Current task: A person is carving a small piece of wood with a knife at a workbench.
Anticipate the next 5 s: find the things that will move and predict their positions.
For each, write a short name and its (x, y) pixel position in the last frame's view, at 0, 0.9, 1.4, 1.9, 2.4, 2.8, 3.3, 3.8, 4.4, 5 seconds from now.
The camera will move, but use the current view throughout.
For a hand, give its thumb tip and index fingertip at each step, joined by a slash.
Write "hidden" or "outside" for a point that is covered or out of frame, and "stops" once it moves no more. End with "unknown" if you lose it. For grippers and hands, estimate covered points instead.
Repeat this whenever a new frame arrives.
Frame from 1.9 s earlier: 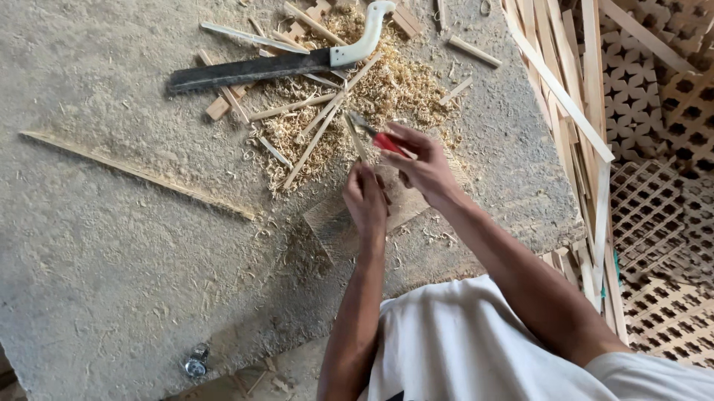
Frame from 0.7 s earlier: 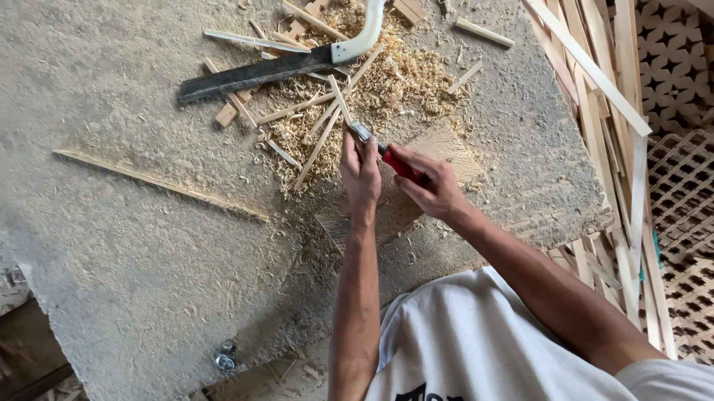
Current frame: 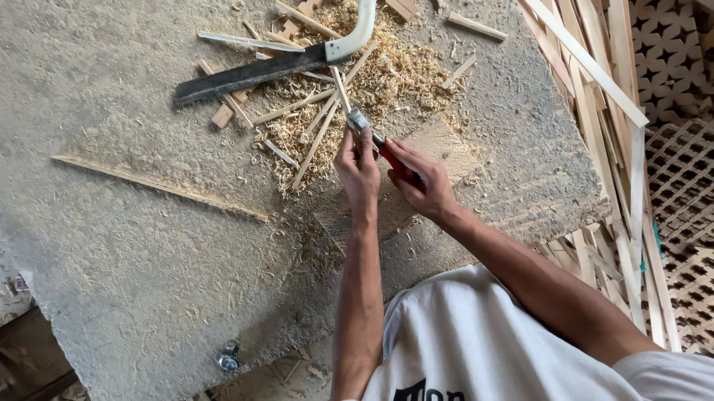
short thin wooden stick: (347, 109) (348, 115) (349, 112) (350, 114) (352, 116) (352, 113) (350, 110) (349, 108) (355, 97) (354, 105)
left hand: (367, 133)/(353, 119) (360, 138)/(353, 121) (363, 137)/(353, 121) (362, 134)/(365, 128) (367, 129)/(359, 122) (366, 125)/(360, 123) (368, 125)/(359, 117) (359, 125)/(355, 115) (369, 119)/(356, 101) (363, 124)/(374, 123)
right hand: (391, 175)/(387, 148) (391, 176)/(387, 145) (389, 173)/(386, 144) (387, 161)/(386, 132) (393, 173)/(384, 143) (389, 168)/(384, 141) (391, 167)/(378, 137) (389, 171)/(380, 137) (391, 167)/(383, 132) (397, 168)/(390, 135)

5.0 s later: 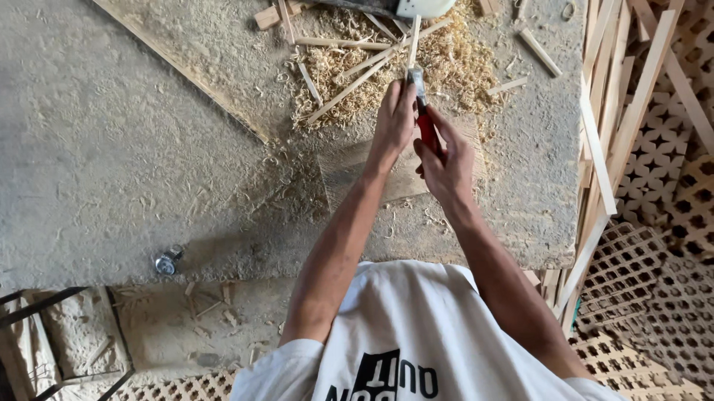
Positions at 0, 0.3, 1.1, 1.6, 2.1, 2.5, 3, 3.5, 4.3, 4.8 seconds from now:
red-handled chisel knife: (424, 116) (425, 115) (425, 115) (425, 116) (425, 106) (422, 115) (421, 115) (425, 130) (461, 133) (459, 143)
short thin wooden stick: (411, 63) (413, 66) (410, 63) (413, 63) (420, 65) (408, 65) (408, 68) (409, 76) (439, 101) (439, 99)
left hand: (412, 85)/(418, 92) (417, 87)/(417, 101) (416, 90)/(419, 93) (417, 90)/(420, 93) (422, 89)/(433, 109) (414, 91)/(418, 101) (413, 92)/(418, 111) (414, 101)/(415, 122) (438, 111)/(440, 149) (441, 115)/(441, 144)
right hand: (423, 143)/(430, 109) (423, 141)/(430, 108) (427, 139)/(431, 103) (430, 144)/(433, 105) (421, 124)/(427, 98) (425, 144)/(425, 107) (419, 142)/(422, 110) (428, 157)/(427, 122) (461, 165)/(461, 124) (459, 173)/(461, 135)

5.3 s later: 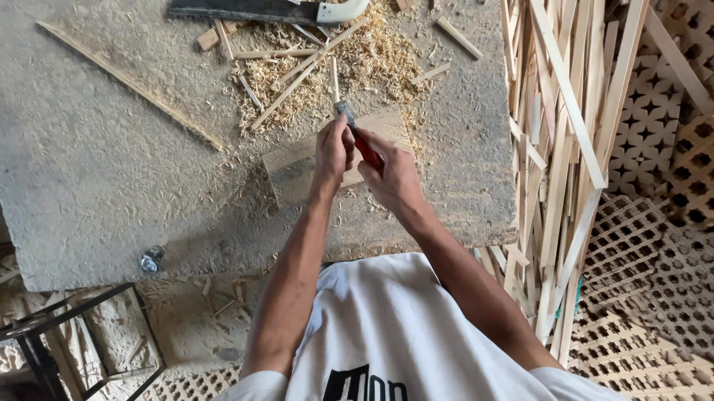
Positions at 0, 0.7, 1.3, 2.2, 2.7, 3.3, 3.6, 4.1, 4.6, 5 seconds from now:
red-handled chisel knife: (359, 140) (338, 144) (330, 142) (350, 136) (340, 146) (340, 146) (340, 146) (336, 146) (330, 136) (335, 147)
short thin wooden stick: (337, 102) (319, 109) (314, 114) (320, 121) (329, 123) (331, 119) stops
left hand: (342, 114)/(348, 142) (326, 119)/(328, 140) (318, 115)/(319, 144) (315, 128)/(318, 115) (323, 131)/(327, 118) (327, 130)/(330, 118) stops
right hand: (366, 169)/(359, 132) (339, 172)/(337, 138) (324, 157)/(326, 130) (349, 167)/(355, 138) (338, 161)/(336, 142) (339, 165)/(339, 143) (340, 164)/(339, 143) (336, 164)/(338, 145) (331, 155)/(326, 134) (336, 166)/(334, 146)

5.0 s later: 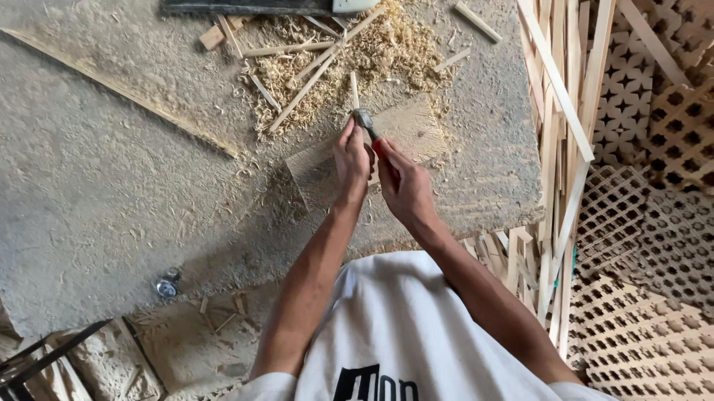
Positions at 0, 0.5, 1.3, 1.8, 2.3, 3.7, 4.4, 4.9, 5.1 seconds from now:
red-handled chisel knife: (377, 144) (380, 139) (378, 141) (376, 138) (379, 136) (378, 143) (373, 139) (379, 132) (387, 126)
left hand: (353, 125)/(352, 115) (359, 131)/(356, 116) (346, 127)/(349, 116) (345, 127)/(348, 118) (346, 131)/(350, 120) (353, 130)/(353, 118) (359, 128)/(360, 116) (358, 129)/(357, 116) (366, 132)/(360, 120)
right hand: (379, 163)/(376, 143) (379, 158)/(377, 139) (385, 165)/(382, 144) (382, 162)/(378, 145) (382, 160)/(376, 142) (380, 164)/(374, 145) (377, 161)/(374, 141) (381, 154)/(377, 134) (396, 146)/(389, 121)

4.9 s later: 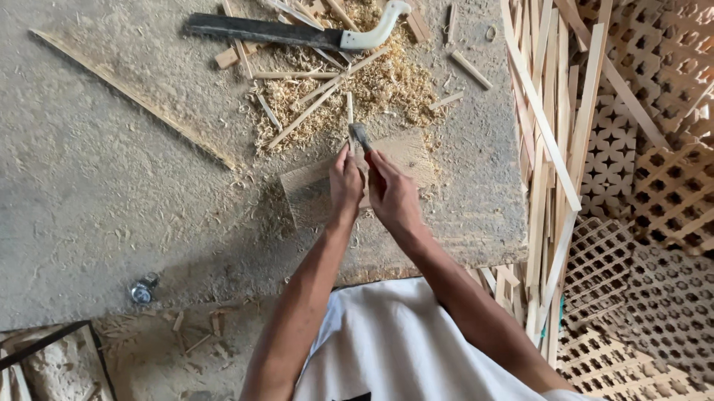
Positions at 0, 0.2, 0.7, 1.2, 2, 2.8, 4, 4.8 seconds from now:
red-handled chisel knife: (371, 158) (379, 153) (407, 222) (413, 215) stops
short thin wooden stick: (350, 134) (355, 136) (369, 196) (362, 198) (357, 204) stops
small bunch of wood shavings: hidden hidden hidden hidden (304, 137) (343, 119) (381, 120) (381, 126)
left hand: (351, 152)/(351, 140) (357, 154)/(353, 144) (355, 228)/(352, 214) (350, 217)/(344, 202) (310, 146)/(306, 133) (341, 123)/(338, 117) (372, 121)/(373, 110) (366, 120)/(365, 105)
right hand: (369, 177)/(367, 157) (384, 170)/(380, 146) (440, 238)/(417, 221) (456, 216)/(441, 201) (428, 139)/(412, 118) (411, 92)/(364, 86) (406, 95)/(367, 87) (406, 96)/(367, 90)

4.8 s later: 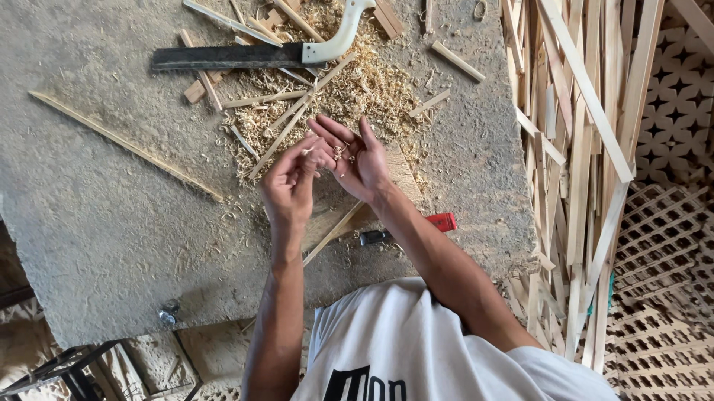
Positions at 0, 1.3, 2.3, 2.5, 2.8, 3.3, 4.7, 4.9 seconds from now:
left hand: (312, 159)/(310, 142) (329, 153)/(328, 136) (317, 178)/(315, 170) (326, 165)/(322, 153) (319, 162)/(317, 153) (281, 170)/(278, 166) (280, 153)/(279, 145) (291, 155)/(287, 147)

